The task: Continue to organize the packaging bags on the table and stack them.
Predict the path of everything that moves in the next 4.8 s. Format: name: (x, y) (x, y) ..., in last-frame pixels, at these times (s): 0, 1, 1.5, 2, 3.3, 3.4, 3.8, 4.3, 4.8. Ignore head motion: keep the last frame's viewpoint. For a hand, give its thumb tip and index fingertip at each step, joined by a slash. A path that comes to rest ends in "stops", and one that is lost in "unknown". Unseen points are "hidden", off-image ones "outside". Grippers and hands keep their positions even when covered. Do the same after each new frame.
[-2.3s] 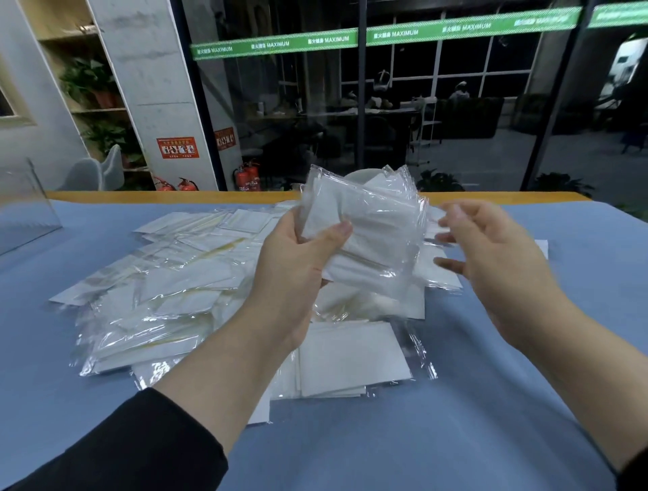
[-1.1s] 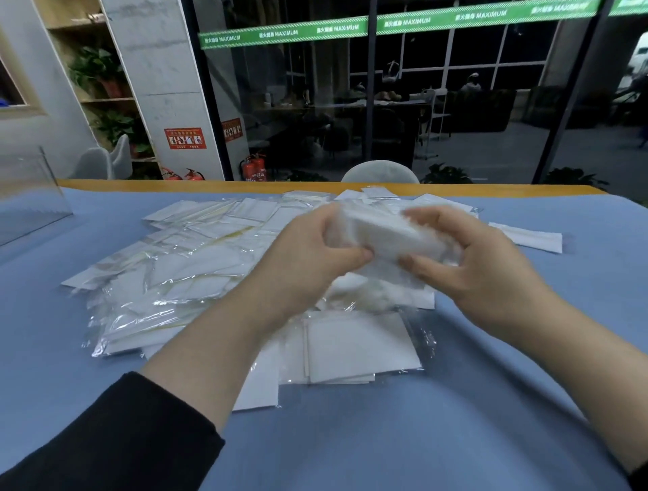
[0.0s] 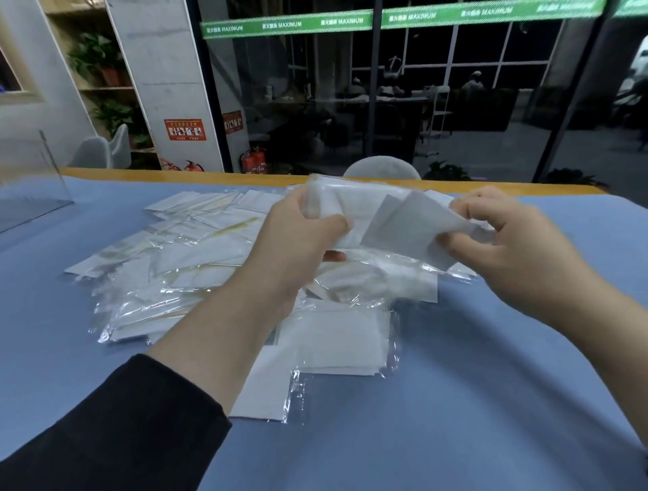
stack of white packaging bags: (359, 213) (406, 265) (284, 223) (127, 327) (206, 292) (205, 303) (248, 337) (275, 403) (357, 409)
left hand: (347, 222)/(348, 200) (409, 253)/(400, 238) (249, 243)/(246, 215) (109, 357)/(77, 323) (161, 341)/(128, 287) (180, 338)/(155, 292) (218, 340)/(203, 316) (188, 317)/(230, 324) (289, 335)/(307, 369)
right hand: (439, 231)/(440, 240) (431, 274)/(421, 257) (398, 258)/(397, 199) (264, 300)/(307, 267) (355, 254)/(337, 239) (339, 276)/(329, 259) (348, 309)/(338, 297) (306, 391)/(323, 285) (376, 434)/(387, 349)

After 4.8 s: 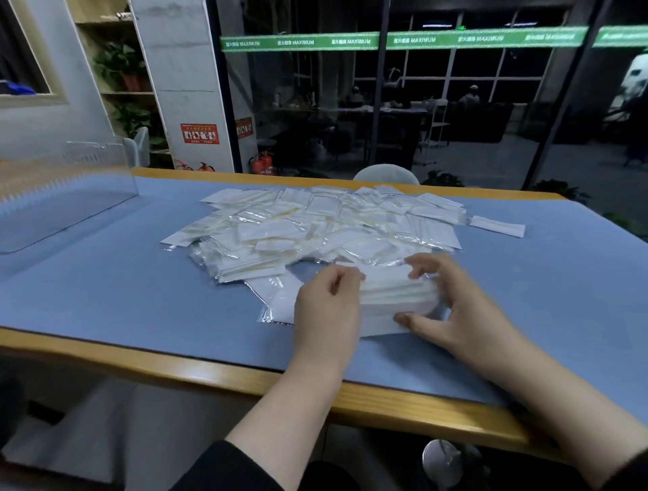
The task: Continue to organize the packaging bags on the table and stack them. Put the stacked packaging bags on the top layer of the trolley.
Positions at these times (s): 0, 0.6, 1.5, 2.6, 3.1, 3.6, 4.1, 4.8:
stack of white packaging bags: (390, 299) (409, 301) hidden hidden hidden hidden hidden hidden
left hand: (353, 262)/(362, 280) (377, 258)/(387, 275) unknown
right hand: (398, 316)/(407, 265) (413, 320)/(409, 279) unknown

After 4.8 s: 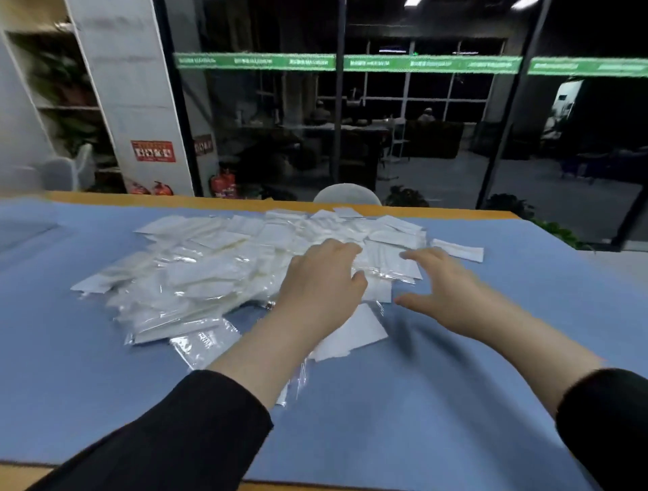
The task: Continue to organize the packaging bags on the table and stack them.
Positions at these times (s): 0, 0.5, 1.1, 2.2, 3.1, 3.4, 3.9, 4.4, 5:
stack of white packaging bags: (390, 260) (375, 253) (371, 222) (382, 273) (387, 255) (359, 232) (338, 232) (336, 232) (332, 226)
left hand: (358, 266)/(358, 243) (353, 254)/(356, 235) (344, 222)/(337, 197) (361, 241)/(365, 255) (378, 264)/(371, 240) (354, 242)/(350, 242) (338, 235)/(329, 229) (336, 236)/(329, 228) (332, 230)/(323, 229)
right hand: (394, 295)/(400, 251) (371, 265)/(380, 238) (406, 221)/(404, 238) (387, 274)/(390, 235) (403, 267)/(401, 260) (415, 241)/(419, 228) (392, 243)/(403, 217) (415, 229)/(408, 231) (430, 236)/(420, 238)

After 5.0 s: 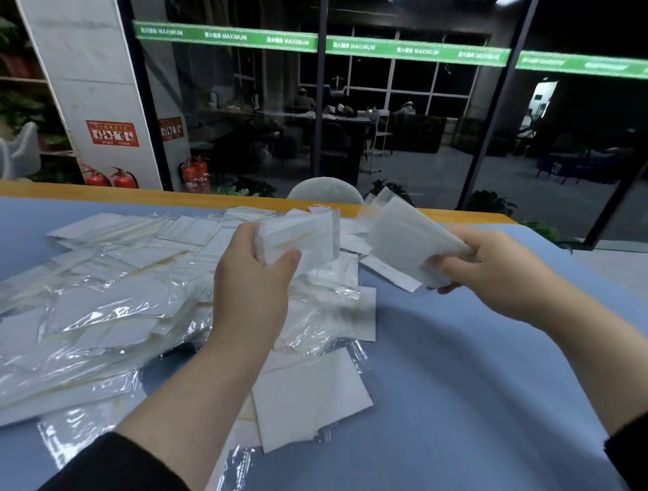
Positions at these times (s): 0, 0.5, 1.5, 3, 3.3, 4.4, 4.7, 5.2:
stack of white packaging bags: (299, 241) (372, 298) (330, 254) (334, 263) (345, 284) (368, 309) (369, 317) (336, 259)
left hand: (299, 246)/(285, 247) (360, 265)/(350, 265) (320, 265)/(314, 242) (341, 274)/(321, 244) (358, 273)/(337, 253) (342, 252)/(350, 279) (355, 272)/(355, 292) (347, 255)/(347, 248)
right hand: (431, 256)/(417, 258) (410, 314)/(419, 319) (392, 273)/(413, 269) (440, 230)/(434, 218) (408, 261)/(403, 259) (365, 316)/(371, 282) (375, 322)/(363, 288) (368, 282)/(363, 270)

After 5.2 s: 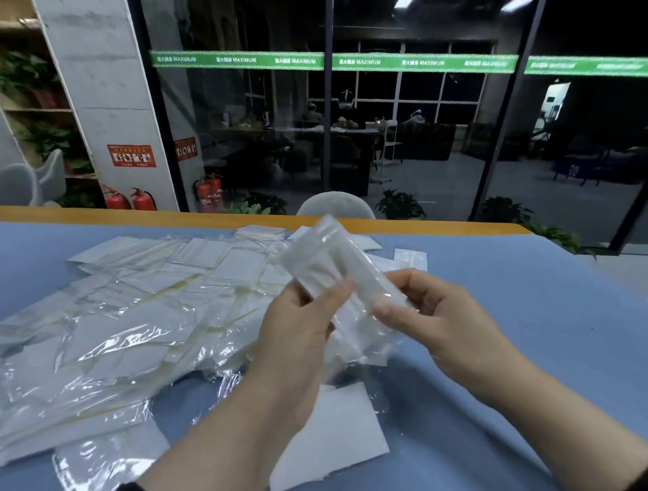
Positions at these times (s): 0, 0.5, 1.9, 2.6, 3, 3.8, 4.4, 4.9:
stack of white packaging bags: (342, 283) (264, 260) (324, 277) (353, 284) (593, 437) outside outside outside
left hand: (353, 280)/(353, 272) (269, 246)/(266, 252) (342, 276)/(342, 276) (376, 271)/(360, 273) (624, 417)/(575, 384) (616, 432)/outside (616, 442)/outside (514, 414)/(537, 403)
right hand: (375, 308)/(370, 294) (343, 280)/(339, 234) (351, 271)/(370, 298) (585, 369)/(603, 406) outside outside/(624, 486) outside/(595, 421) outside

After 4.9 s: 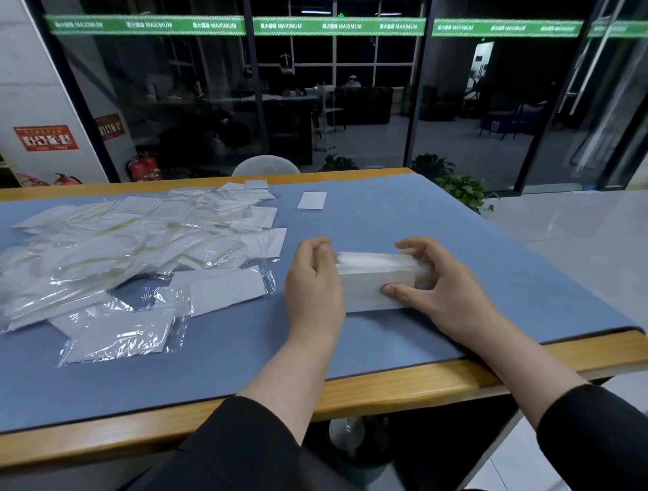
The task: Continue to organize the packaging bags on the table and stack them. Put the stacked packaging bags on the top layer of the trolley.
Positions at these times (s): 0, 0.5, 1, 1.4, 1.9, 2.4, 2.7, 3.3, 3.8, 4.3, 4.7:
stack of white packaging bags: (375, 280) (378, 279) (388, 280) (390, 281) (402, 277) outside hidden outside outside outside outside
left hand: (320, 245)/(333, 240) (318, 238)/(340, 241) (328, 221)/(361, 232) (344, 234)/(359, 241) (376, 236)/(376, 235) outside unknown
right hand: (385, 291)/(398, 252) (386, 291)/(401, 253) (388, 294)/(401, 244) (391, 291)/(397, 266) (416, 291)/(417, 267) outside unknown

